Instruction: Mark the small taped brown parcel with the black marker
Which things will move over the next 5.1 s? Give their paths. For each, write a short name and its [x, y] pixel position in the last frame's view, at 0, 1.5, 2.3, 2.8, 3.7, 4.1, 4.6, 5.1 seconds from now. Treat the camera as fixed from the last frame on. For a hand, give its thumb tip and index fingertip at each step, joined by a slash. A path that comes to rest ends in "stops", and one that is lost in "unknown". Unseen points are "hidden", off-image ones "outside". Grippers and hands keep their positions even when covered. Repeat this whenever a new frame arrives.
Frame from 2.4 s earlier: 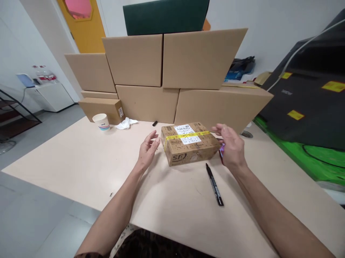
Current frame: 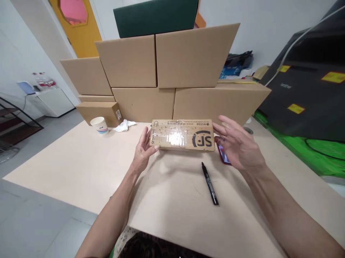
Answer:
small brown parcel with yellow tape: [182, 135] [176, 127] [176, 139] [181, 131] [162, 131] [170, 136] [179, 137] [182, 142]
left hand: [158, 145]/[146, 125] [152, 137]/[145, 133] [151, 139]/[148, 127] [158, 143]/[154, 129] [152, 145]/[154, 139] [152, 139]/[156, 134] [161, 151]/[164, 129] [160, 160]/[165, 131]
right hand: [223, 125]/[217, 118] [224, 121]/[205, 123] [216, 123]/[204, 126] [208, 127]/[201, 128] [186, 142]/[176, 145] [192, 145]/[188, 131] [198, 135]/[189, 135] [190, 143]/[184, 142]

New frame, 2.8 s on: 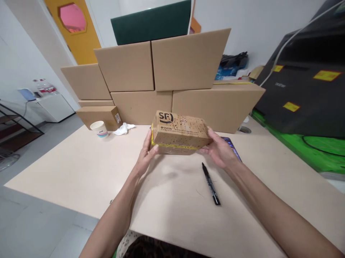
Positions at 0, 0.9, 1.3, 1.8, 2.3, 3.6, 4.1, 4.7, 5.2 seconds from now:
small brown parcel with yellow tape: [180, 133] [161, 133] [169, 138] [178, 138] [181, 143] [167, 132] [173, 140] [173, 148] [171, 139]
left hand: [158, 145]/[154, 131] [152, 147]/[154, 141] [151, 141]/[155, 136] [160, 153]/[162, 131] [160, 161]/[164, 133] [159, 144]/[151, 129] [159, 147]/[146, 128] [153, 138]/[163, 138] [146, 137]/[158, 135]
right hand: [206, 128]/[199, 129] [185, 144]/[175, 147] [191, 146]/[187, 133] [196, 136]/[188, 136] [189, 144]/[183, 143] [188, 143]/[185, 136] [199, 138]/[195, 127] [192, 138]/[188, 137] [202, 143]/[196, 127]

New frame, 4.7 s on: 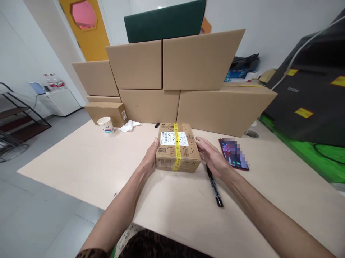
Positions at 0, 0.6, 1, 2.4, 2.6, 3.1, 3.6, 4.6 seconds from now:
small brown parcel with yellow tape: [177, 147] [176, 137] [184, 138] [183, 142] [181, 143] stops
black marker: [215, 186] [215, 186] [215, 186] [215, 186] [215, 186] [215, 186] [214, 185] [219, 160]
left hand: [158, 135]/[168, 136] [152, 135]/[163, 133] [155, 137]/[164, 129] [172, 158]/[158, 129] [174, 163]/[163, 131] [174, 162]/[161, 133] stops
right hand: [198, 138]/[193, 137] [208, 143]/[203, 127] [209, 135]/[201, 127] [207, 134]/[200, 131] [203, 136]/[196, 132] [212, 149]/[205, 145] [217, 181]/[206, 182] [195, 149]/[196, 149]

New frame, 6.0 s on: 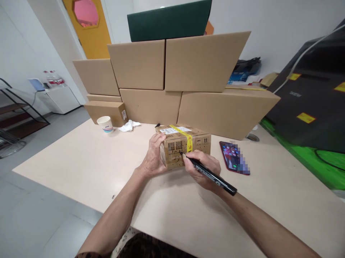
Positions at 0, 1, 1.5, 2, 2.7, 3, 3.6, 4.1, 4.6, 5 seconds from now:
black marker: [209, 173] [210, 175] [223, 170] [239, 166] [235, 164] [232, 166] [230, 167] [240, 184] [215, 188] [210, 201]
right hand: [186, 156]/[185, 159] [185, 156]/[182, 156] [196, 151]/[195, 153] [205, 147]/[205, 151] [205, 147]/[205, 151] [203, 150]/[203, 155] [204, 152]/[204, 158] [213, 168]/[214, 176] [213, 195]/[211, 192] [219, 163]/[229, 158]

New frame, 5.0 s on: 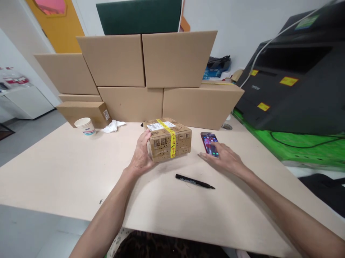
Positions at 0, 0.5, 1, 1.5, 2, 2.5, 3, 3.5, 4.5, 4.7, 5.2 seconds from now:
small brown parcel with yellow tape: [169, 140] [168, 140] [166, 137] [161, 139] [165, 138] stops
black marker: [195, 182] [195, 182] [195, 182] [195, 182] [195, 182] [195, 182] [195, 182] [195, 182] [227, 144] [226, 143] [229, 142]
smartphone with red case: [211, 144] [211, 141] [210, 138] [169, 148] [191, 140] [207, 147] [205, 146] stops

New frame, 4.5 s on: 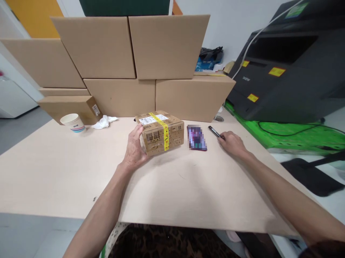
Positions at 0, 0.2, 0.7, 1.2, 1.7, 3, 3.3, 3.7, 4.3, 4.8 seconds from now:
black marker: [218, 135] [217, 134] [220, 133] [225, 132] stops
right hand: [219, 137]/[218, 138] [214, 137]/[210, 133] [212, 133]/[202, 126] [209, 137]/[199, 131] [207, 137]/[199, 130] [210, 148]/[204, 140] [209, 154]/[204, 143] [206, 156]/[202, 144] stops

